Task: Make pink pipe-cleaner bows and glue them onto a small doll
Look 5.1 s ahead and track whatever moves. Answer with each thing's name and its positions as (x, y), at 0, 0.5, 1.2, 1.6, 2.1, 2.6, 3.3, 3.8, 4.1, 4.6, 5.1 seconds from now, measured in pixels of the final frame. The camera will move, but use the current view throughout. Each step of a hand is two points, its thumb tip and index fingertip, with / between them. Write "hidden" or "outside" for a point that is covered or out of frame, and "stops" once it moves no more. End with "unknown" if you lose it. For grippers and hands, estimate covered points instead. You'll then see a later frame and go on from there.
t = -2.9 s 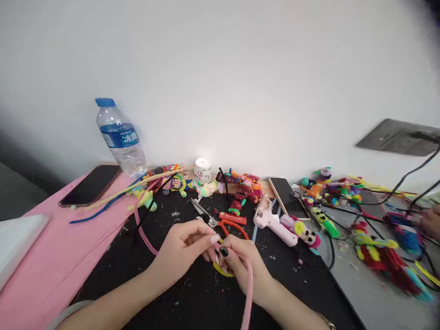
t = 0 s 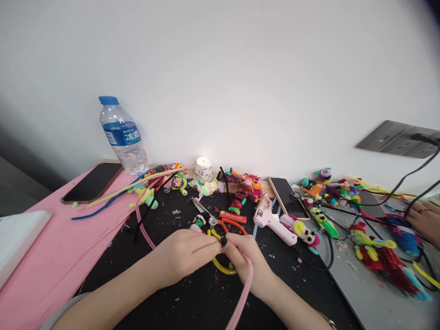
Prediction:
pink pipe cleaner: (248, 280) (251, 283) (256, 292) (260, 289) (269, 287) (268, 294) (253, 296) (204, 281) (192, 309) (191, 304) (175, 305)
left hand: (212, 256)/(224, 253) (217, 261)/(224, 264) (215, 263)/(218, 266) (216, 258)/(223, 251) (219, 246)/(220, 250) (222, 238)/(221, 242) (222, 239)/(221, 246) (216, 227)/(222, 233) (227, 253)/(230, 222) (226, 254)/(220, 264) (228, 272)/(217, 271)
right hand: (223, 241)/(236, 257) (222, 249)/(236, 262) (222, 251)/(234, 263) (227, 241)/(230, 258) (233, 242)/(237, 256) (229, 246)/(231, 259) (225, 256)/(220, 262) (238, 245)/(229, 247) (227, 249)/(229, 257) (229, 246)/(233, 257) (223, 256)/(229, 270)

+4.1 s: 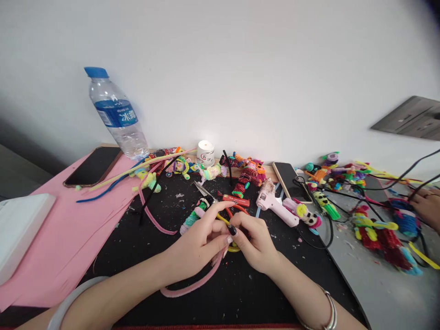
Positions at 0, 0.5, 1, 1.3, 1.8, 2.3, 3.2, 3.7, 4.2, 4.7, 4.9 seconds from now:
pink pipe cleaner: (199, 282) (198, 278) (183, 278) (182, 280) (179, 284) (191, 282) (192, 281) (195, 296) (201, 300) (206, 312) (204, 314)
left hand: (232, 234)/(234, 205) (231, 234)/(225, 243) (232, 251)/(222, 250) (233, 253)/(220, 251) (232, 260)/(220, 257) (233, 240)/(223, 243) (234, 243)/(223, 242) (239, 259)/(224, 258) (237, 254)/(228, 254) (236, 243)/(229, 250) (235, 242)/(227, 247)
right hand: (232, 230)/(233, 237) (233, 227)/(237, 237) (228, 237)/(234, 249) (228, 234)/(231, 253) (228, 234)/(227, 254) (229, 222)/(231, 233) (231, 226)/(226, 228) (236, 220)/(236, 232) (233, 221)/(235, 234) (229, 227)/(232, 236) (230, 229)/(230, 232)

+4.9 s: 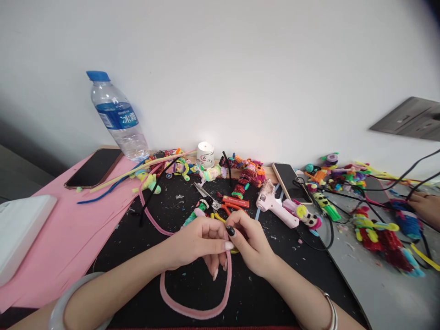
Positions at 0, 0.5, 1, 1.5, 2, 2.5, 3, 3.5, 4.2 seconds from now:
pink pipe cleaner: (203, 315) (237, 272) (197, 260) (196, 267) (200, 282) (202, 286) (203, 306) (202, 294) (200, 273)
pale pink hot glue gun: (273, 204) (273, 204) (273, 204) (270, 201) (274, 195) (296, 187) (263, 218) (267, 212) (263, 220)
left hand: (234, 242)/(226, 248) (222, 216)/(214, 226) (208, 196)/(209, 204) (217, 202)/(213, 208) (227, 220)/(222, 222) (228, 218)/(223, 223) (240, 243)/(232, 243) (245, 261)/(238, 271) (227, 221)/(227, 237)
right hand: (229, 230)/(229, 233) (223, 251)/(224, 226) (230, 240)/(215, 222) (276, 210)/(279, 192) (278, 208)/(277, 203) (290, 198)/(292, 191) (243, 233)/(240, 226) (246, 224)/(244, 222) (256, 232)/(255, 237)

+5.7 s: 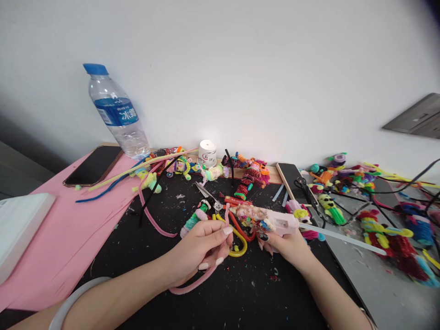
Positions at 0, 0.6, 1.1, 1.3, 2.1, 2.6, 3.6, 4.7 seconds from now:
pale pink hot glue gun: (269, 222) (271, 221) (271, 221) (271, 221) (270, 224) (269, 223) (273, 221) (274, 205)
right hand: (259, 232)/(261, 239) (260, 231)/(263, 240) (260, 231)/(264, 239) (259, 230)/(263, 237) (257, 236)/(264, 242) (257, 235)/(264, 245) (261, 232)/(264, 239) (277, 214)/(283, 193)

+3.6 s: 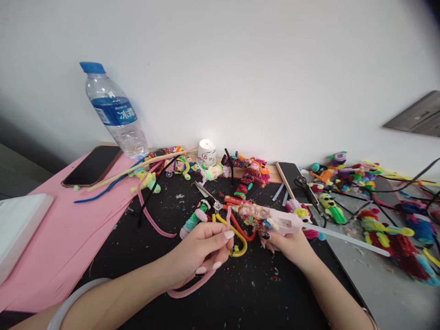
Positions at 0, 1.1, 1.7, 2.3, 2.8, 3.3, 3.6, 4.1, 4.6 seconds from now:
pink pipe cleaner: (198, 285) (203, 278) (211, 280) (284, 280) (287, 268) (282, 268) (278, 268) stops
pale pink hot glue gun: (273, 221) (274, 204) (279, 208) stops
left hand: (232, 230)/(230, 248) (229, 225)/(228, 242) (229, 222)/(236, 235) (232, 230)/(238, 245) (226, 218)/(229, 218) (221, 212)/(225, 215) (221, 212)/(226, 212) (221, 211)/(224, 210) (225, 220)/(230, 224)
right hand: (261, 232)/(264, 239) (278, 213)/(283, 192) (236, 240)/(246, 247) (248, 246)/(250, 263) (260, 226)/(256, 235) (258, 225)/(253, 230) (257, 223)/(249, 226) (258, 223)/(249, 225) (252, 232)/(245, 234)

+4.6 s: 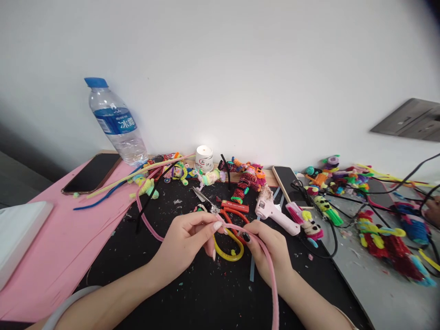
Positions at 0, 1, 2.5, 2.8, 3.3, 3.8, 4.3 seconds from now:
pink pipe cleaner: (272, 269) (278, 272) (267, 274) (281, 268) (271, 274) (274, 258) (251, 251)
left hand: (221, 223)/(225, 228) (238, 262)/(237, 276) (237, 280)/(236, 290) (238, 276)/(236, 285) (237, 279)/(236, 288) (223, 233)/(224, 224) (214, 219)/(212, 218)
right hand: (247, 235)/(240, 237) (246, 247)/(241, 267) (234, 259)/(238, 272) (238, 249)/(244, 261) (233, 253)/(236, 266) (240, 209)/(236, 217) (234, 218)/(229, 220)

